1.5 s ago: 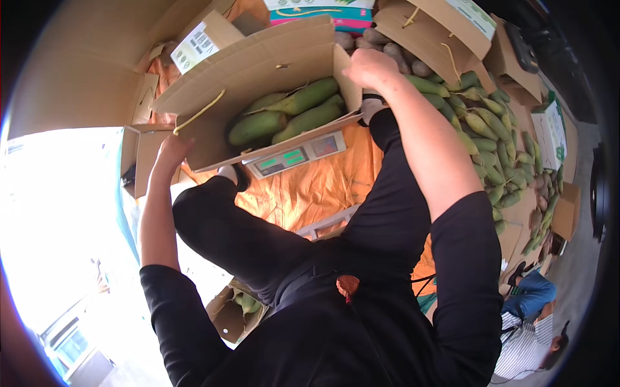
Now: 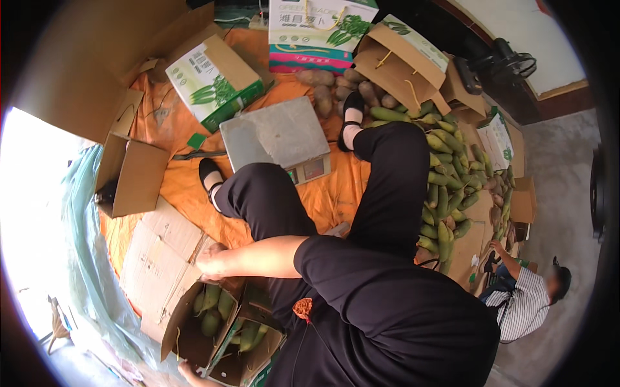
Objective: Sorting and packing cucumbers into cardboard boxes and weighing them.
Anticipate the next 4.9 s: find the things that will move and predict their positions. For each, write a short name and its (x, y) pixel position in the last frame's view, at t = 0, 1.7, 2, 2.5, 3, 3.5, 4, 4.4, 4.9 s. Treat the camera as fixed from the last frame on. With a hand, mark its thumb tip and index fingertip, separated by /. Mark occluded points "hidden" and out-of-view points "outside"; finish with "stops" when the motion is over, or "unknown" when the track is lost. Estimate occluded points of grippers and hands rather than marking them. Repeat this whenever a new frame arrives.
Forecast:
cardboard box filled with green vegetables: (201, 319) hidden hidden hidden (190, 344) stops
green and white cardboard box with yellow rope handles: (402, 63) (370, 57) (376, 64) (415, 98) (411, 42) (266, 91) (266, 111) (286, 116) (286, 117)
left hand: (175, 343)/(170, 344) (240, 161)/(239, 154) (242, 161)/(242, 154) (239, 161)/(242, 154) (220, 170)/(221, 164) (220, 204)/(217, 200) (213, 180)/(211, 164) (226, 182)/(227, 156) (229, 178)/(232, 151)
right hand: (204, 285)/(203, 281) (369, 63)/(363, 68) (384, 69)/(380, 70) (435, 93)/(433, 93) (450, 49)/(448, 42) (237, 145)/(234, 142) (240, 155)/(240, 154) (249, 158)/(249, 158) (386, 115)/(386, 109)

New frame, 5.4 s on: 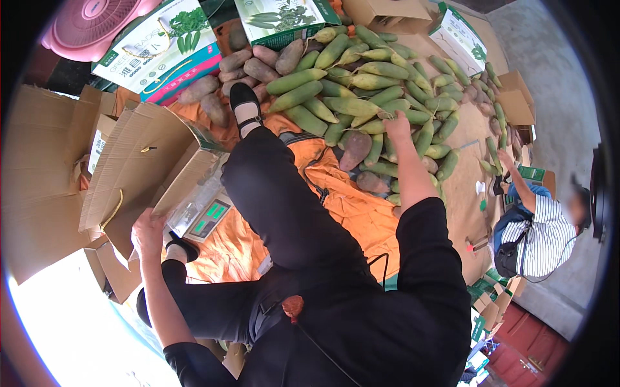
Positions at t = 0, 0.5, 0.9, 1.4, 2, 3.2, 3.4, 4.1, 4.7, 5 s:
green and white cardboard box with yellow rope handles: (150, 179) (147, 187) (148, 190) (150, 188) (143, 195) (156, 192) stops
green cucumber-like vegetable: (351, 106) (348, 109) (347, 106) (258, 65) hidden (187, 185) stops
green cucumber-like vegetable: (295, 96) (295, 96) (295, 96) (295, 96) (295, 96) (295, 96) (295, 96) (307, 93) (263, 60) (106, 149)
left hand: (163, 219)/(154, 211) (163, 222)/(156, 219) (166, 228)/(159, 224) (168, 225)/(162, 219) (169, 225)/(163, 222) (168, 230)/(165, 228) (168, 233)/(166, 229) (168, 231)/(166, 229) (170, 228)/(166, 225) (172, 226)/(166, 223)
right hand: (383, 120)/(395, 111) (374, 115)/(378, 115) (369, 102)/(373, 101) (313, 30)/(324, 28) (153, 184)/(156, 181) (277, 88)/(276, 87) (275, 104)/(275, 102) (291, 114)/(290, 111) (269, 23)/(270, 30) (80, 114)/(84, 127)

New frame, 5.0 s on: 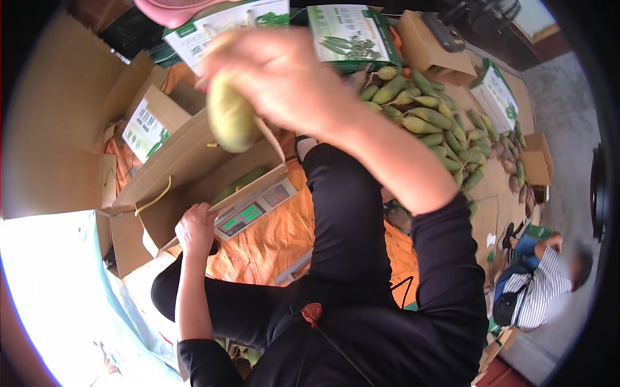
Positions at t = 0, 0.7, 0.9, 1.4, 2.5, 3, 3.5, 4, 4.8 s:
green and white cardboard box with yellow rope handles: (201, 179) (204, 162) (188, 178) (206, 177) (207, 176) (204, 172) (190, 181) (211, 156) (204, 176)
green cucumber-like vegetable: (231, 111) (233, 181) (234, 186) stops
green cucumber-like vegetable with long root: (352, 144) (352, 144) (352, 144) (352, 144) (334, 144) (358, 130) (222, 128) (213, 164) (207, 186)
left hand: (214, 216)/(208, 212) (218, 211)/(214, 207) (209, 217)/(205, 213) (208, 217)/(204, 214) (209, 220)/(207, 216) (215, 216)/(211, 213) (214, 214)/(208, 213) (217, 205)/(214, 200) (207, 214)/(200, 212)
right hand: (214, 61)/(202, 78) (212, 182)/(208, 175) (194, 181)/(192, 172) (373, 129)/(374, 129) (333, 153)/(343, 140) (354, 136)/(362, 109) (212, 150)/(221, 96) (187, 171)/(192, 167) (381, 145)/(381, 143)

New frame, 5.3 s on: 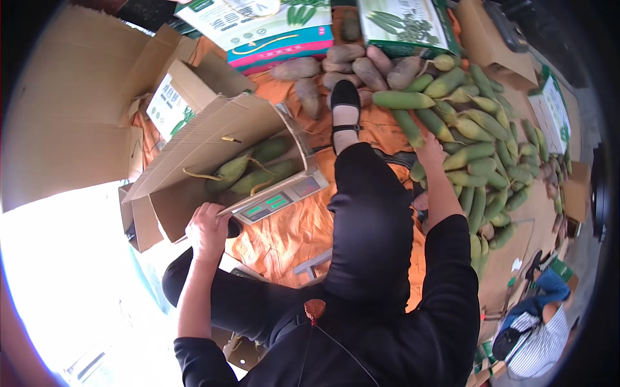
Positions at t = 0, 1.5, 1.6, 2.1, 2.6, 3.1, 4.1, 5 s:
long green cucumber-like vegetable: (408, 128) (379, 86) (305, 107) (249, 140) (255, 162) stops
left hand: (226, 213)/(222, 212) (231, 212)/(224, 208) (231, 210)/(224, 207) (229, 206)/(224, 205) (232, 206)/(223, 205) (230, 209)/(221, 207) (216, 209)/(207, 206) (226, 216)/(221, 214)
right hand: (417, 147)/(428, 136) (408, 134)/(378, 127) (324, 180)/(289, 175) (209, 155)/(208, 161) (375, 233)/(360, 183) (436, 199)/(434, 192) (437, 212)/(434, 211) (475, 172)/(474, 163)

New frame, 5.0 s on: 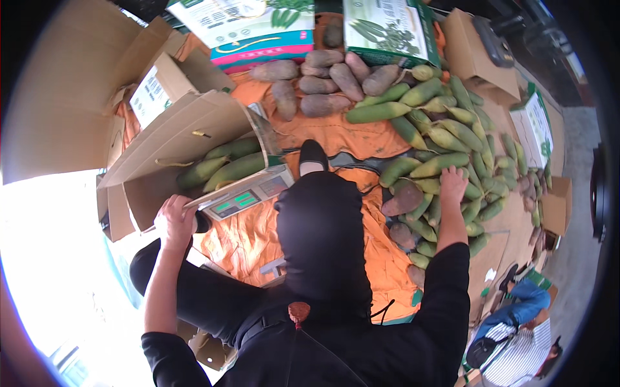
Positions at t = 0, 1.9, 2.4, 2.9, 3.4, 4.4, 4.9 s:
purple root vegetable: (402, 198) (402, 198) (402, 198) (402, 198) (398, 193) (375, 136) (375, 136)
left hand: (194, 207)/(190, 204) (197, 201)/(189, 197) (193, 196)/(184, 191) (186, 200)/(179, 195) (189, 202)/(183, 199) stops
right hand: (448, 181)/(447, 172) (426, 148)/(426, 146) (407, 247)/(407, 246) (404, 196)/(425, 193) (388, 199)/(414, 189) (424, 189)/(424, 182) (417, 194)/(416, 192)

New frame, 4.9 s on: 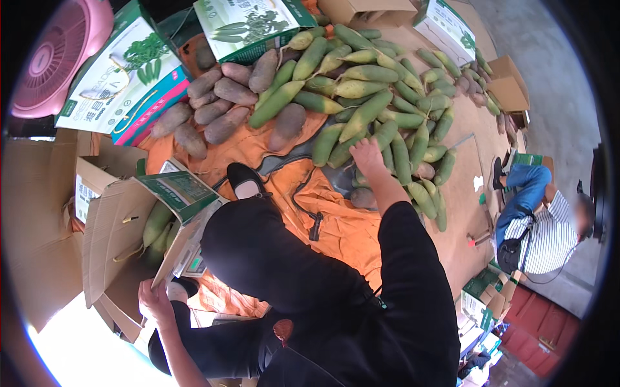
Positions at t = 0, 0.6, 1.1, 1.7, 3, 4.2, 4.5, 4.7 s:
green and white cardboard box with yellow rope handles: (147, 240) (137, 243) (135, 249) (142, 239) (139, 240) (136, 240) stops
green cucumber-like vegetable: (382, 136) (368, 121) (107, 250) hidden hidden hidden hidden hidden
curved green cucumber-like vegetable: (382, 181) (382, 181) (382, 181) (382, 181) (379, 179) (356, 136) (170, 169) (130, 187)
right hand: (358, 155)/(357, 153) (394, 113)/(396, 102) (107, 214)/(95, 189) (301, 106)/(297, 93) (395, 176)/(410, 171) (385, 176)/(378, 171) (229, 181)/(227, 165) (154, 196)/(165, 187)

